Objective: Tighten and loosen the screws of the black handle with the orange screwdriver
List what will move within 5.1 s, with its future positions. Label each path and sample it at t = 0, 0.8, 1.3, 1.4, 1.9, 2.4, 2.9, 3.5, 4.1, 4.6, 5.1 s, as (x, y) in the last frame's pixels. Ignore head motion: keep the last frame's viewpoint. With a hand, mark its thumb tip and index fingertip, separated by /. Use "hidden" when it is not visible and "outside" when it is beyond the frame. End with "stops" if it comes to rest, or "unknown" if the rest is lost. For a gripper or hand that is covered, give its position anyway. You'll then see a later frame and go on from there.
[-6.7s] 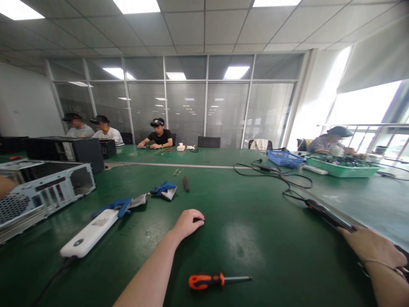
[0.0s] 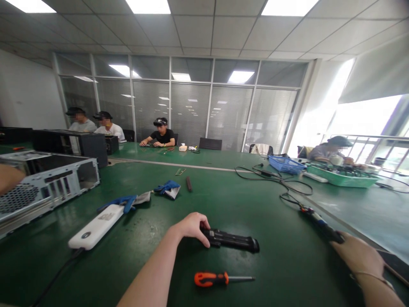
black handle cover shell: (231, 240) (231, 240) (232, 240) (231, 241) (231, 242) (232, 240) (227, 216) (224, 213) stops
corded black electric screwdriver body: (332, 231) (240, 210) (235, 215) (234, 216) (233, 217) (234, 217) (228, 224) (224, 220) stops
left hand: (210, 249)/(209, 232) (209, 247)/(209, 231) (211, 247)/(210, 231) (211, 247)/(210, 231) (212, 249)/(210, 232) (212, 246)/(211, 233) (210, 221)/(211, 209) (207, 214)/(209, 206) stops
right hand: (327, 234)/(331, 234) (248, 221)/(242, 209) (243, 226)/(235, 213) (242, 226)/(233, 213) (243, 226)/(235, 213) (246, 219)/(243, 210) (243, 224)/(237, 211) (238, 219)/(233, 210) (236, 220)/(231, 211) stops

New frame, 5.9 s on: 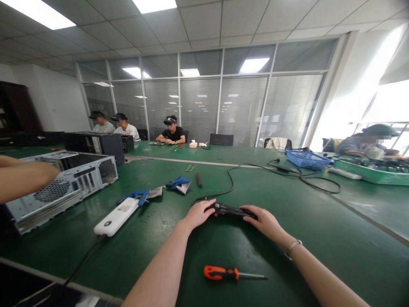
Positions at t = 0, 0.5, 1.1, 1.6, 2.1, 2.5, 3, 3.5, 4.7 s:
left hand: (215, 211)/(217, 201) (216, 211)/(217, 199) (216, 212)/(218, 200) (216, 214)/(218, 204) (216, 215)/(217, 204) (216, 216)/(217, 205) (217, 223)/(218, 204) (219, 213)/(220, 202) (221, 215)/(222, 203)

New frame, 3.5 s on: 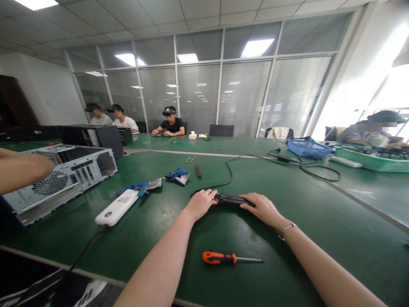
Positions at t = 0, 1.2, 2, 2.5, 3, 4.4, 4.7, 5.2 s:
left hand: (217, 202)/(219, 192) (219, 204)/(221, 192) (217, 205)/(218, 192) (216, 211)/(217, 196) (217, 208)/(217, 192) (216, 210)/(217, 196) (216, 208)/(217, 195) (215, 213)/(216, 198)

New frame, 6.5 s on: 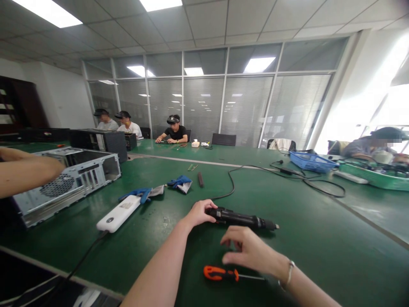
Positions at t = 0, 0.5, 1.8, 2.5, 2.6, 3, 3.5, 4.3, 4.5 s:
orange and black screwdriver: (229, 275) (239, 193) (229, 196) (227, 200) (227, 199) (230, 198) (228, 198) (229, 196) (226, 192)
black handle cover shell: (233, 217) (231, 215) (225, 212) (222, 214) (223, 214) (223, 213) (220, 211) stops
corded black electric screwdriver body: (242, 222) (238, 219) (230, 216) (227, 218) (227, 217) (226, 216) (223, 217) stops
right hand: (225, 263)/(223, 247) (238, 193)/(243, 176) (231, 201)/(232, 184) (229, 205)/(228, 190) (229, 205)/(229, 189) (231, 205)/(233, 188) (229, 205)/(231, 188) (228, 199)/(234, 184) (228, 197)/(229, 183)

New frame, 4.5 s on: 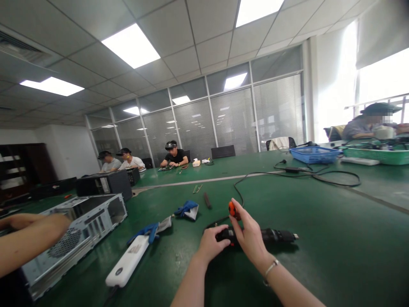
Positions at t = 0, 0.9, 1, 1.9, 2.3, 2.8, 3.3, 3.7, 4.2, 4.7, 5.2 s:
orange and black screwdriver: (233, 211) (236, 215) (236, 217) (237, 218) (235, 220) (236, 220) (238, 222) (233, 223) (233, 222) (234, 220) (239, 218)
black handle cover shell: (233, 235) (235, 235) (236, 236) (238, 235) (237, 237) (237, 236) (237, 236) (235, 236) (237, 237) (243, 237) (245, 238)
corded black electric screwdriver body: (236, 240) (240, 242) (240, 242) (243, 240) (242, 242) (241, 242) (241, 242) (240, 243) (243, 242) (250, 243) (252, 244)
left hand: (230, 244)/(231, 227) (230, 243)/(231, 227) (230, 243)/(231, 227) (230, 244)/(231, 227) (231, 245)/(231, 229) (232, 246)/(231, 229) (232, 246)/(232, 229) (232, 246)/(231, 230) (232, 245)/(232, 229) (237, 252)/(233, 229) (244, 252)/(238, 230)
right hand: (235, 218)/(232, 202) (238, 222)/(234, 204) (238, 222)/(234, 205) (238, 223)/(234, 206) (238, 226)/(232, 207) (238, 226)/(233, 206) (238, 227)/(234, 206) (237, 229)/(229, 212) (236, 228)/(227, 210) (238, 225)/(229, 209) (243, 224)/(234, 207)

